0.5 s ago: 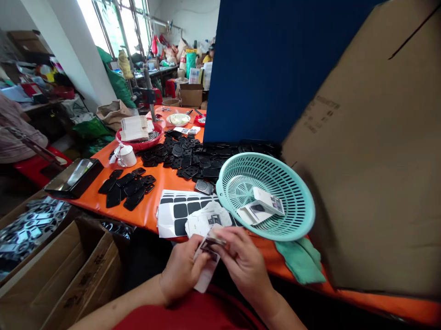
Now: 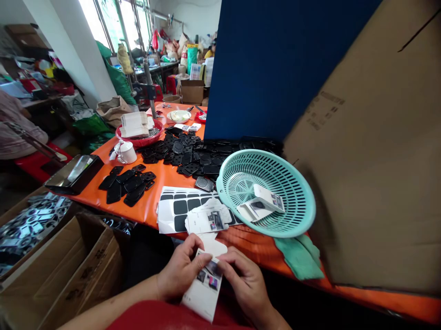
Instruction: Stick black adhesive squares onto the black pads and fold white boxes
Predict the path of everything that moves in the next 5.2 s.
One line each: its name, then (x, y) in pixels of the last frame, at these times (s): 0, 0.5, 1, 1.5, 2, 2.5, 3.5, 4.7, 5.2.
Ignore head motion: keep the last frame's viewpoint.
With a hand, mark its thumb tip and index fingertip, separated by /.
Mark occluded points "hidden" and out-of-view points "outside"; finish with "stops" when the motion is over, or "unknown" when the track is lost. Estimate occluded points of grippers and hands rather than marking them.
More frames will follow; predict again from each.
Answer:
white printed box: (205, 282) (201, 286) (202, 291) (270, 192) (269, 187) stops
white printed box: (207, 220) (207, 220) (207, 220) (211, 220) (214, 220) (209, 231) (210, 248) (204, 280) (207, 284)
left hand: (209, 256)/(203, 254) (206, 254)/(203, 258) (202, 253)/(201, 262) (212, 237)/(208, 205) (209, 230)/(209, 202) (206, 241)/(208, 215) (208, 259)/(208, 251) (207, 251)/(202, 253) (213, 251)/(210, 256)
right hand: (219, 260)/(216, 266) (214, 262)/(211, 260) (216, 273)/(208, 266) (295, 206)/(309, 192) (224, 238)/(223, 222) (216, 230)/(217, 225) (219, 242)/(217, 240) (217, 253)/(215, 257) (222, 257)/(220, 261)

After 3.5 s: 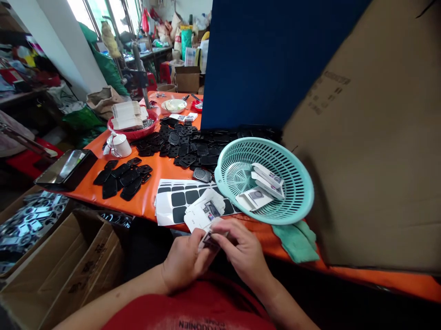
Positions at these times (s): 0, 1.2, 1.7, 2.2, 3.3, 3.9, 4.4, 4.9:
white printed box: (209, 238) (203, 269) (207, 273) (255, 201) (244, 188) stops
white printed box: (203, 214) (203, 214) (203, 214) (209, 210) (210, 222) (214, 234) (210, 257) (205, 273)
left hand: (208, 248)/(208, 241) (207, 242)/(201, 243) (212, 241)/(209, 246) (212, 227)/(201, 199) (200, 235)/(203, 209) (207, 249)/(210, 231) (212, 260)/(205, 229) (206, 249)/(206, 231)
right hand: (218, 232)/(216, 230) (216, 243)/(214, 246) (222, 247)/(219, 250) (277, 203)/(287, 188) (215, 223)/(215, 215) (215, 238)/(217, 243) (226, 249)/(225, 241) (218, 254)/(217, 243)

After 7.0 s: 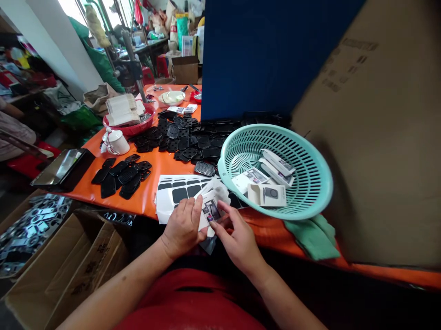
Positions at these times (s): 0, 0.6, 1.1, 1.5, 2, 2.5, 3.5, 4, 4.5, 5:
white printed box: (210, 211) (214, 209) (212, 226) (209, 268) (204, 287) (208, 287) (261, 168) stops
white printed box: hidden hidden (206, 210) (206, 210) (206, 210) (206, 210) (216, 216) (218, 235) (215, 247) (213, 277)
left hand: (210, 225)/(203, 196) (207, 222)/(210, 200) (208, 237)/(209, 222) (217, 267)/(209, 237) (207, 254)/(206, 257) (211, 247)/(210, 253) (206, 229)/(208, 202) (204, 247)/(211, 227) (217, 253)/(207, 220) (214, 253)/(210, 256)
right hand: (214, 220)/(218, 201) (217, 212)/(222, 211) (223, 228)/(221, 221) (227, 250)/(225, 247) (219, 266)/(213, 259) (222, 258)/(219, 259) (227, 226)/(227, 209) (224, 237)/(224, 235) (235, 241)/(235, 233) (228, 258)/(227, 265)

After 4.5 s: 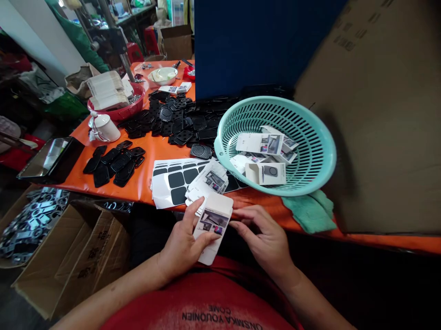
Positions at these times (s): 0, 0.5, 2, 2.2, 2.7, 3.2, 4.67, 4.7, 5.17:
white printed box: (212, 227) (211, 255) (285, 144) (290, 165) stops
white printed box: (209, 183) (209, 183) (211, 185) (212, 184) (213, 189) (217, 198) (209, 268) (209, 267) (206, 273)
left hand: (214, 232)/(204, 201) (211, 233)/(207, 236) (214, 201)/(198, 171) (208, 197)/(200, 169) (204, 205)/(206, 179) (201, 212)/(214, 195) (212, 236)/(210, 239) (212, 236)/(210, 240) (210, 240)/(209, 245)
right hand: (232, 220)/(232, 212) (225, 236)/(224, 243) (307, 162)/(340, 131) (254, 195)/(251, 179) (216, 199)/(218, 182) (220, 205)/(223, 204) (224, 243)/(221, 240) (224, 241)/(221, 238) (224, 254)/(215, 250)

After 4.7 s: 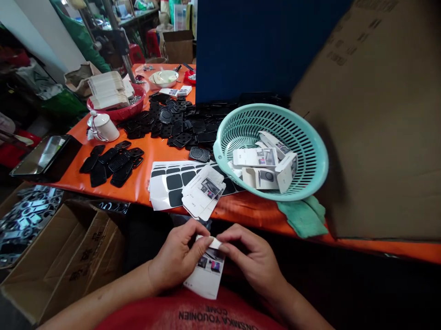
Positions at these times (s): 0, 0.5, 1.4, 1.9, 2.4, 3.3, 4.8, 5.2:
white printed box: (206, 270) (205, 274) (248, 144) stops
white printed box: (204, 193) (204, 193) (210, 199) (213, 193) (207, 208) (213, 226) (216, 272) (221, 274)
left hand: (209, 238)/(207, 242) (207, 243)/(206, 247) (202, 213)/(201, 185) (203, 209)/(208, 190) (204, 217)/(205, 201) (214, 234)/(212, 232) (216, 242)/(214, 236) (222, 234)/(216, 238)
right hand: (221, 244)/(218, 241) (220, 256)/(212, 253) (221, 207)/(221, 191) (212, 198)/(218, 198) (210, 209)/(212, 211) (209, 228)/(210, 234) (229, 243)/(223, 242) (225, 240)/(224, 237)

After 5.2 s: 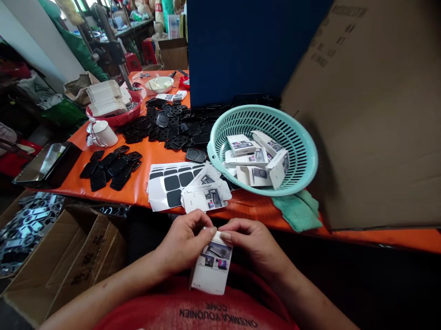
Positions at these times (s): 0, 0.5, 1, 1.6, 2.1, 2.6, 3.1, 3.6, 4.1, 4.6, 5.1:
white printed box: (213, 263) (211, 266) (210, 271) (208, 273) (273, 134) (267, 138) stops
white printed box: (206, 199) (206, 199) (206, 199) (206, 199) (211, 197) (214, 203) (211, 220) (208, 243) (209, 250) (205, 256) (207, 255)
left hand: (217, 229)/(212, 233) (211, 238)/(210, 237) (209, 245)/(210, 242) (211, 236)/(215, 241) (207, 211)/(204, 180) (201, 210)/(203, 194) (203, 227)/(203, 228) (209, 237)/(208, 219) (206, 229)/(206, 225) (208, 231)/(206, 228) (209, 226)/(207, 231)
right hand: (219, 234)/(220, 233) (218, 236)/(218, 235) (218, 240)/(216, 240) (223, 247)/(220, 241) (259, 197)/(264, 182) (216, 209)/(221, 206) (212, 222)/(208, 221) (226, 233)/(225, 217) (225, 234)/(220, 234) (220, 235)/(218, 235) (219, 232)/(215, 234)

